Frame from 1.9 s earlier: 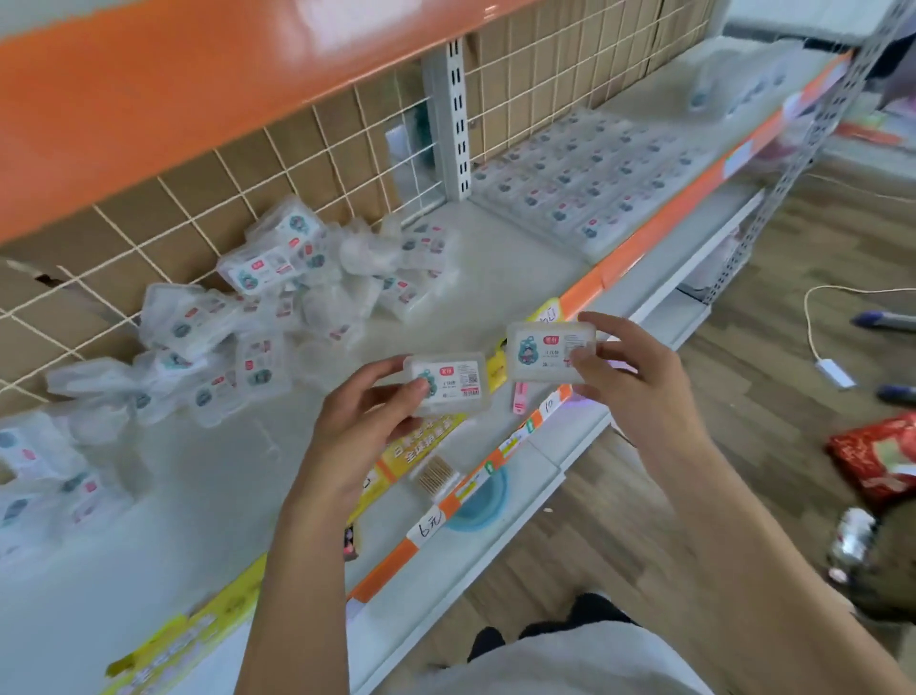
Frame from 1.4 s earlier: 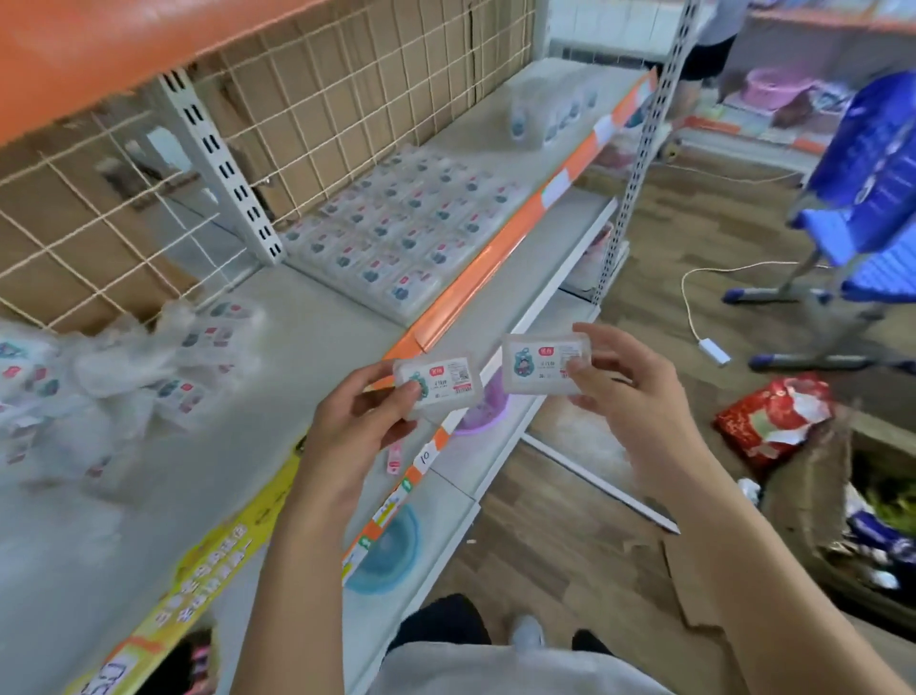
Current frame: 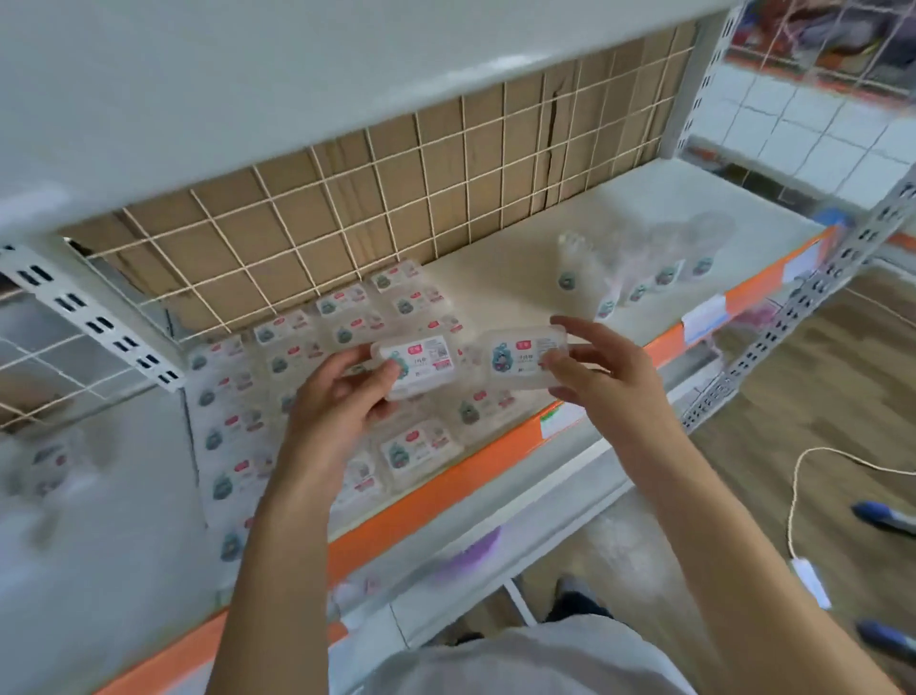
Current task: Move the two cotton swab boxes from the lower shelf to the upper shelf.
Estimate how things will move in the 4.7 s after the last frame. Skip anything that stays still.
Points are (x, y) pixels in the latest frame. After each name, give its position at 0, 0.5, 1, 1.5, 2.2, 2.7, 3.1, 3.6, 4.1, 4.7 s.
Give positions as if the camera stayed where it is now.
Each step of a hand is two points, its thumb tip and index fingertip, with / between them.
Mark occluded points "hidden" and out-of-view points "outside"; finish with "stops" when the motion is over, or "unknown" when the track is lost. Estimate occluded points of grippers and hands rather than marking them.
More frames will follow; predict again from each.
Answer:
clear cotton swab box: (524, 357) (498, 280) (461, 255) (449, 258) stops
clear cotton swab box: (417, 363) (466, 341) (445, 313) (435, 315) (450, 275) (487, 263) (484, 266) (492, 268) stops
left hand: (394, 364)/(382, 348) (424, 351)/(399, 343) (416, 329)/(394, 319) (410, 331)/(387, 318) (428, 287)/(411, 284) (468, 264)/(442, 261) (458, 262)/(435, 268) (464, 273)/(448, 256) (492, 279)/(468, 269) (423, 389)/(383, 376)
right hand: (551, 355)/(550, 320) (513, 265)/(513, 245) (475, 240)/(480, 234) (462, 242)/(465, 251) (501, 303)/(500, 287) (542, 315)/(531, 297) (537, 319)/(524, 298) (536, 324)/(521, 306) (545, 326)/(530, 304) (480, 401)/(459, 362)

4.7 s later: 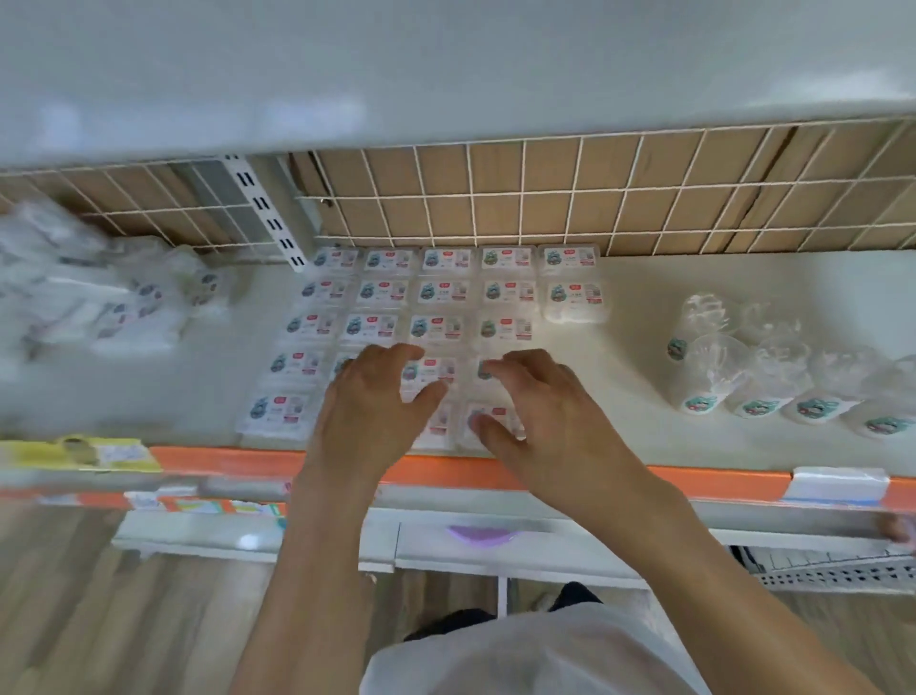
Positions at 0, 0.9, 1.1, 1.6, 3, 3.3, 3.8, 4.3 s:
left hand: (440, 377)/(420, 346) outside outside outside outside outside outside outside
right hand: (478, 418)/(486, 370) outside/(20, 483) outside outside outside outside outside outside

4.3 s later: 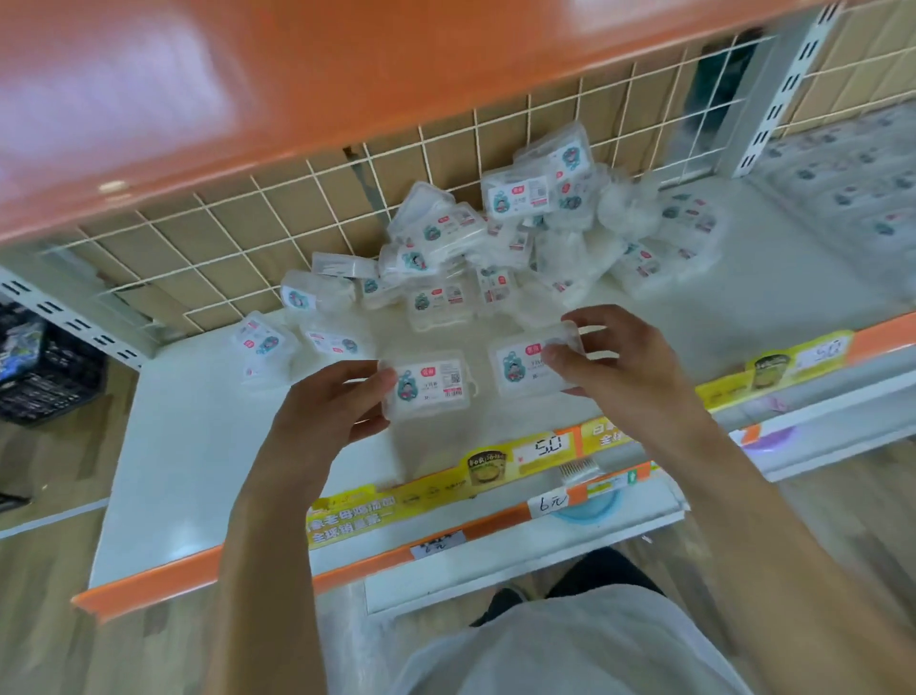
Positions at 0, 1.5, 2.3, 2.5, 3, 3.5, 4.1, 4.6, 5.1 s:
clear cotton swab box: (535, 361) outside outside outside outside outside outside outside outside
clear cotton swab box: (425, 384) outside outside outside outside outside outside outside outside
left hand: (389, 373)/(393, 372) outside outside outside outside outside outside outside outside
right hand: (547, 347)/(561, 327) outside outside outside outside outside outside outside outside

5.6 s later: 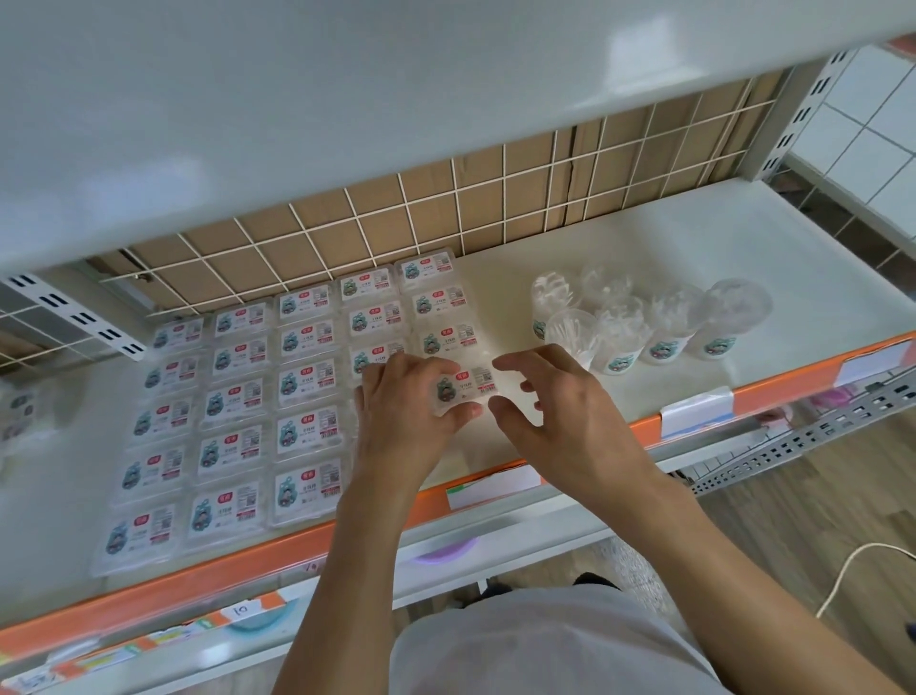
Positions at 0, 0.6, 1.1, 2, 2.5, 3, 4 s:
left hand: (477, 401)/(452, 360) (330, 451)/(319, 423) outside outside outside outside outside
right hand: (496, 397)/(496, 359) (374, 460)/(384, 405) outside/(12, 610) outside outside outside outside

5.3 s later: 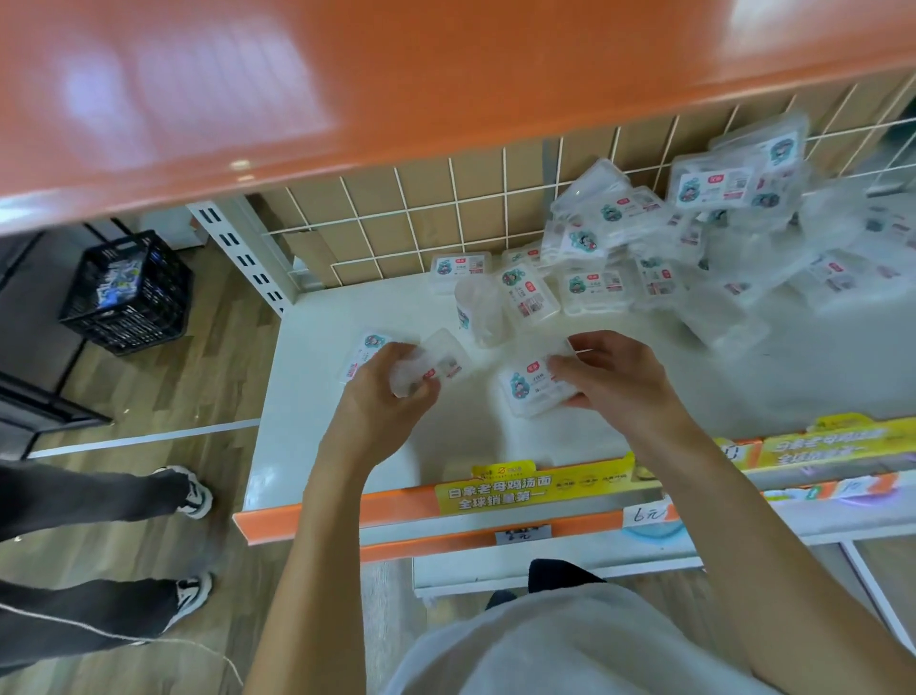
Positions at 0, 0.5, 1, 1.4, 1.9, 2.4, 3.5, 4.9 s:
clear cotton swab box: (540, 378) (716, 378) outside outside outside outside outside outside
clear cotton swab box: (429, 367) (566, 351) outside outside outside outside outside outside
left hand: (440, 379)/(427, 356) (553, 371)/(536, 335) outside outside outside outside outside outside
right hand: (550, 361)/(557, 348) (749, 365)/(761, 353) outside outside outside outside outside outside

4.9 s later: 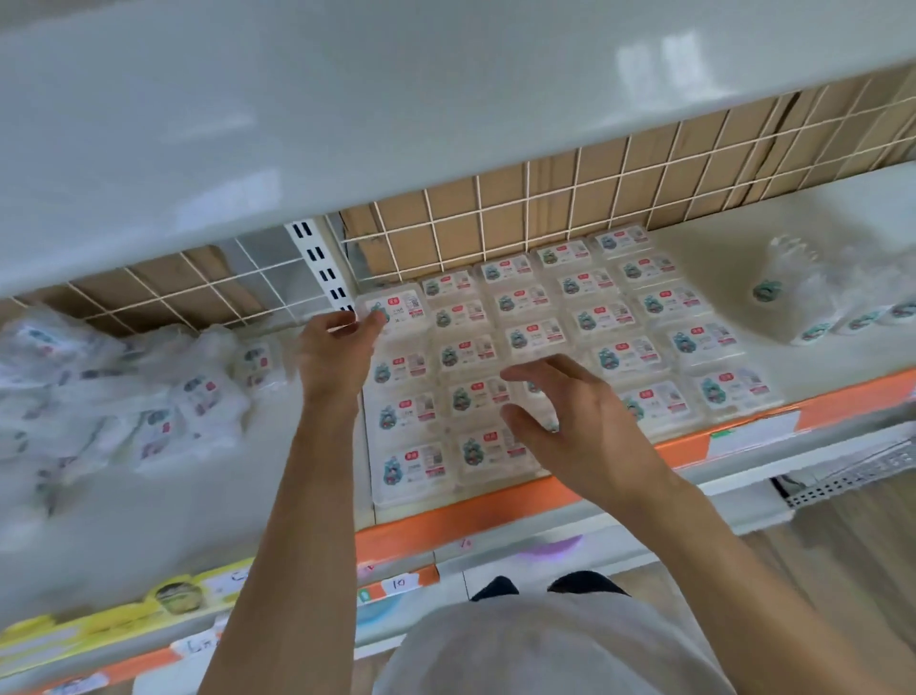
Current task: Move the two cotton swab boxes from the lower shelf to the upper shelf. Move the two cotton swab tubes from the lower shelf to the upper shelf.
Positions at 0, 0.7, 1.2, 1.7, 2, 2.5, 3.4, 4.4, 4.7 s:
clear cotton swab box: (392, 311) (401, 305) (387, 291) (383, 291) (379, 293) (379, 293) hidden hidden hidden
left hand: (381, 308)/(356, 316) (395, 325)/(391, 299) (380, 310)/(379, 285) (378, 315)/(374, 284) (350, 385)/(346, 368) (263, 544)/(237, 517) outside outside outside
right hand: (510, 404)/(504, 370) (482, 404)/(479, 374) (452, 395)/(448, 368) (451, 393)/(448, 366) (439, 402)/(439, 361) (355, 487)/(339, 428) outside outside outside/(13, 479)

